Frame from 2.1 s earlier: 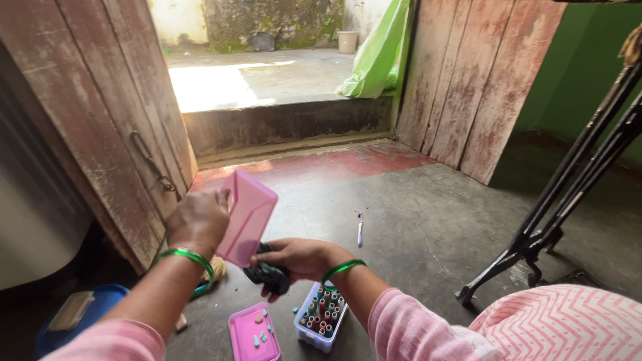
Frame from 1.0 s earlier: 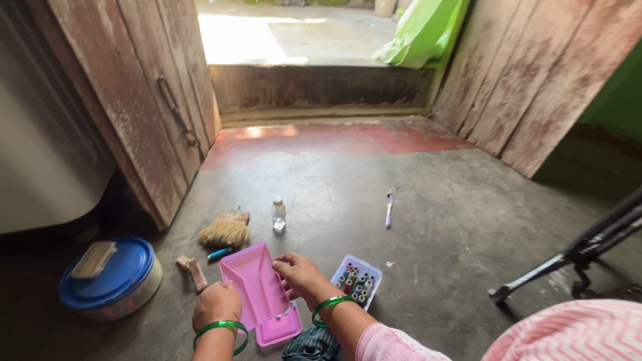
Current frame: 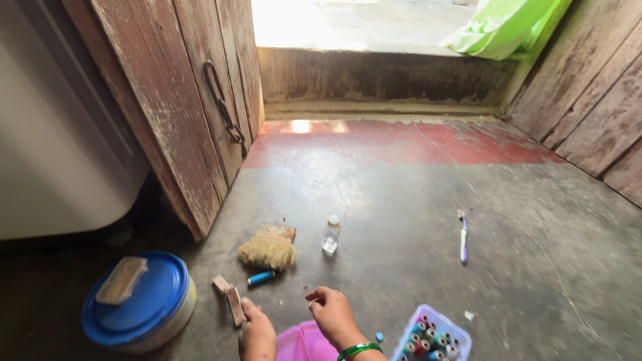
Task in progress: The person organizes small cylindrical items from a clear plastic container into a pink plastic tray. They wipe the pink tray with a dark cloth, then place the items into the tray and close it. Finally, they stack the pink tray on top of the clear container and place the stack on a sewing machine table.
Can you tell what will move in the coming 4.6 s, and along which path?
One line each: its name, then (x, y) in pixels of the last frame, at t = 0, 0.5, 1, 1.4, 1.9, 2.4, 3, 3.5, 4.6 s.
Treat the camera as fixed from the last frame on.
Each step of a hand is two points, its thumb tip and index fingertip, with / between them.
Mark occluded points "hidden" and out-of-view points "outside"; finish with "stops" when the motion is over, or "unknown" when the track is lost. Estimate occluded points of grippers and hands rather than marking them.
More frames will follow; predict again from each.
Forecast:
blue thread spool: (261, 278) (261, 278) (253, 265) (246, 252) (388, 253) (443, 360) outside hidden hidden
clear plastic container of thread spools: (432, 339) (432, 339) (432, 339) (432, 339) (432, 339) (432, 339) (432, 339) (432, 339) outside
left hand: (246, 302)/(253, 315) (217, 272)/(246, 264) (216, 260)/(243, 254) (220, 250)/(231, 245) (344, 242)/(368, 245) (404, 301)/(421, 317) (407, 308)/(424, 326) (403, 310)/(419, 329) (398, 305)/(415, 320)
right hand: (313, 305)/(309, 300) (294, 294)/(278, 278) (257, 299)/(250, 291) (244, 257)/(241, 245) (383, 252)/(380, 245) outside/(445, 357) outside outside (445, 353)/(435, 340)

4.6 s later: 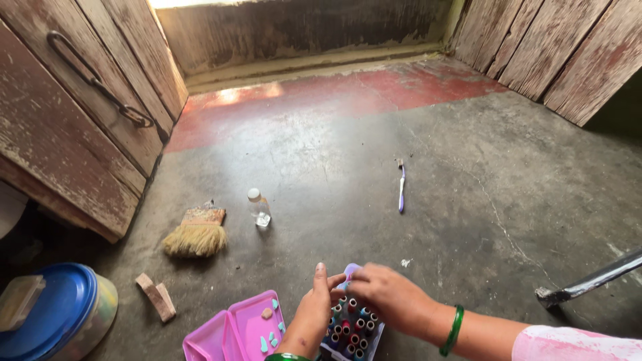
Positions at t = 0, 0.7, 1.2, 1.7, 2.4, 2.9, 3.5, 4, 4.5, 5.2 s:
pink plastic lid with label: (259, 324) (259, 324) (259, 324) (259, 324) (259, 324) (259, 346) (274, 327) (237, 338) (279, 312) (240, 319)
clear plastic container of thread spools: (353, 321) (369, 300) (373, 283) stops
bunch of small turquoise chalk pieces: (272, 331) (272, 331) (272, 331) (272, 331) (272, 331) (272, 331) (291, 320) (264, 336) (287, 336) (310, 336)
left hand: (318, 267)/(344, 276) (322, 255)/(344, 266) (322, 222)/(330, 225) (228, 233)/(272, 248) (203, 288)/(230, 292) (213, 294)/(238, 295) (221, 297)/(237, 301) (235, 319)/(231, 313) (281, 329)/(277, 307) (239, 301)/(229, 293)
right hand: (363, 305)/(353, 295) (377, 260)/(369, 259) (356, 261)/(339, 241) (286, 282)/(247, 271) (256, 323)/(258, 314) (277, 307)/(279, 304) (294, 291)/(294, 274) (282, 299)/(270, 298) (267, 312)/(270, 296) (299, 308)/(294, 307)

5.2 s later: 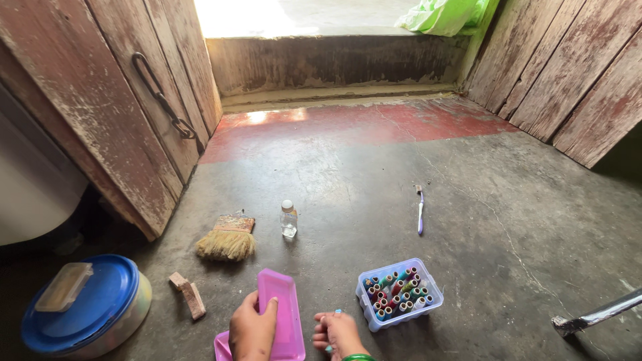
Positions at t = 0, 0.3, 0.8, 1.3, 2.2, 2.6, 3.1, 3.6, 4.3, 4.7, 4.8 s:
pink divided tray: (224, 347) (224, 347) (224, 347) (224, 347) (224, 347) (224, 347) (224, 347) (224, 347) (224, 347) outside outside
pink plastic lid with label: (281, 314) (290, 296) (310, 264) (298, 303) (290, 323) stops
bunch of small turquoise chalk pieces: (330, 348) (332, 339) (335, 325) (339, 312) outside outside outside hidden hidden hidden hidden
left hand: (274, 300)/(264, 292) (288, 293)/(276, 282) (297, 287)/(302, 269) (281, 298)/(262, 293) (216, 342)/(234, 345) outside outside (240, 351)/(259, 357) (240, 352)/(258, 358) (221, 354)/(239, 358) (219, 356)/(238, 360)
right hand: (324, 317)/(318, 316) (336, 310)/(337, 307) (336, 308)/(341, 304) (335, 312)/(338, 308) (258, 359)/outside outside outside outside outside outside outside

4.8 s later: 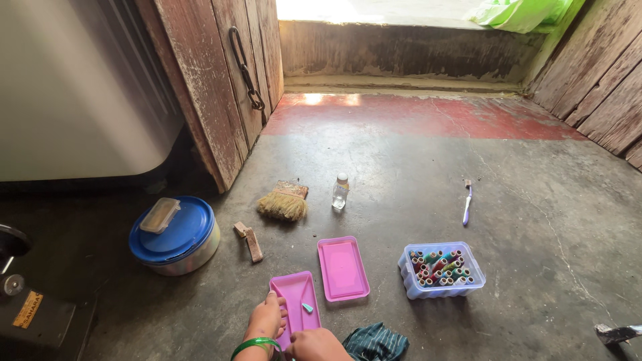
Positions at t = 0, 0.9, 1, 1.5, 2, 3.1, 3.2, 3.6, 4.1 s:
pink divided tray: (295, 306) (294, 310) (294, 310) (301, 300) (317, 278) (376, 256) (369, 252) (356, 244) (357, 232)
dark striped cloth: (377, 342) (377, 342) (377, 342) (377, 342) (377, 342) (374, 215) (345, 220) (402, 232) (358, 303)
bunch of small turquoise chalk pieces: hidden hidden hidden (292, 319) (306, 287) (358, 263) (352, 256) (337, 247) (341, 232)
left hand: (272, 291)/(285, 300) (269, 290)/(284, 300) (268, 290)/(284, 300) (271, 268)/(264, 266) (293, 272)/(290, 284) (348, 243)/(350, 254) (343, 237)/(346, 250) (329, 231)/(333, 244) (334, 222)/(329, 230)
right hand: (295, 358)/(295, 358) (313, 323)/(320, 308) (315, 325)/(323, 311) (332, 301)/(331, 296) (357, 281)/(352, 281) (396, 228)/(374, 224) (388, 232)/(366, 229) (392, 218)/(373, 216) (363, 271)/(340, 276)

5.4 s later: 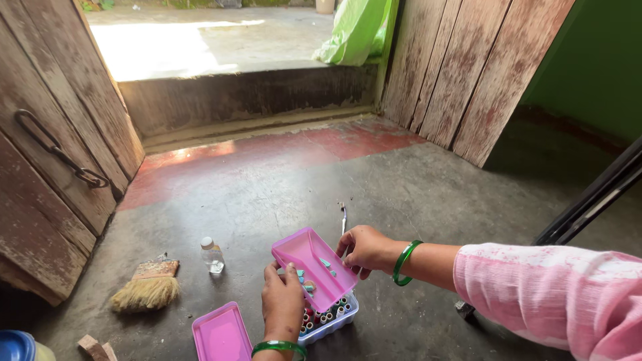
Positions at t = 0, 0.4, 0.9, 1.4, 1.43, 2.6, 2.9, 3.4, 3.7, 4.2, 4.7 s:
pink divided tray: (314, 269) (338, 283) (323, 303) (320, 303) (321, 304) (329, 303) (323, 311) stops
pink plastic lid with label: (222, 336) (222, 336) (222, 336) (222, 336) (222, 336) (222, 336) (222, 336) (222, 336) (228, 342) (195, 345) outside
bunch of small turquoise chalk pieces: (302, 280) (343, 300) (332, 316) (334, 309) (334, 310) (334, 317) stops
left hand: (291, 266)/(284, 266) (295, 277)/(291, 279) (292, 303)/(284, 300) (291, 309)/(283, 302) (291, 309)/(282, 302) (323, 331)/(302, 278) (314, 315)/(289, 278) (233, 341)/(227, 330) (231, 352)/(233, 342) (184, 351)/(169, 346) outside
right hand: (345, 264)/(338, 261) (358, 258)/(352, 257) (334, 272)/(325, 273) (326, 272)/(322, 271) (325, 271)/(321, 271) (358, 311)/(321, 274) (335, 303)/(309, 275) (257, 359)/(253, 353) outside (210, 338)/(214, 326) outside

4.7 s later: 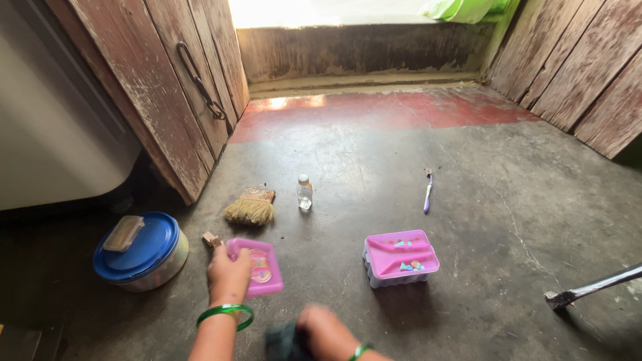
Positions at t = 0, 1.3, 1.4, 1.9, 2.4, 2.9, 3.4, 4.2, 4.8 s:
pink plastic lid with label: (255, 267) (330, 229) (355, 220) (409, 232) (403, 249) (397, 251) (395, 252) (403, 244) (407, 242)
dark striped cloth: (285, 341) (310, 294) stops
left hand: (244, 250)/(234, 252) (295, 212)/(297, 213) (320, 209)/(326, 213) (380, 220)/(369, 211) (378, 238)/(366, 228) (373, 241)/(363, 231) (371, 243)/(361, 234) (404, 262)/(393, 215) (417, 262)/(402, 214)
right hand: (305, 335)/(298, 327) (369, 210)/(362, 220) (391, 207)/(386, 210) (443, 222)/(438, 215) (428, 238)/(426, 230) (424, 240)/(423, 230) (427, 240)/(422, 220) (428, 255)/(407, 216) (422, 241)/(411, 216)

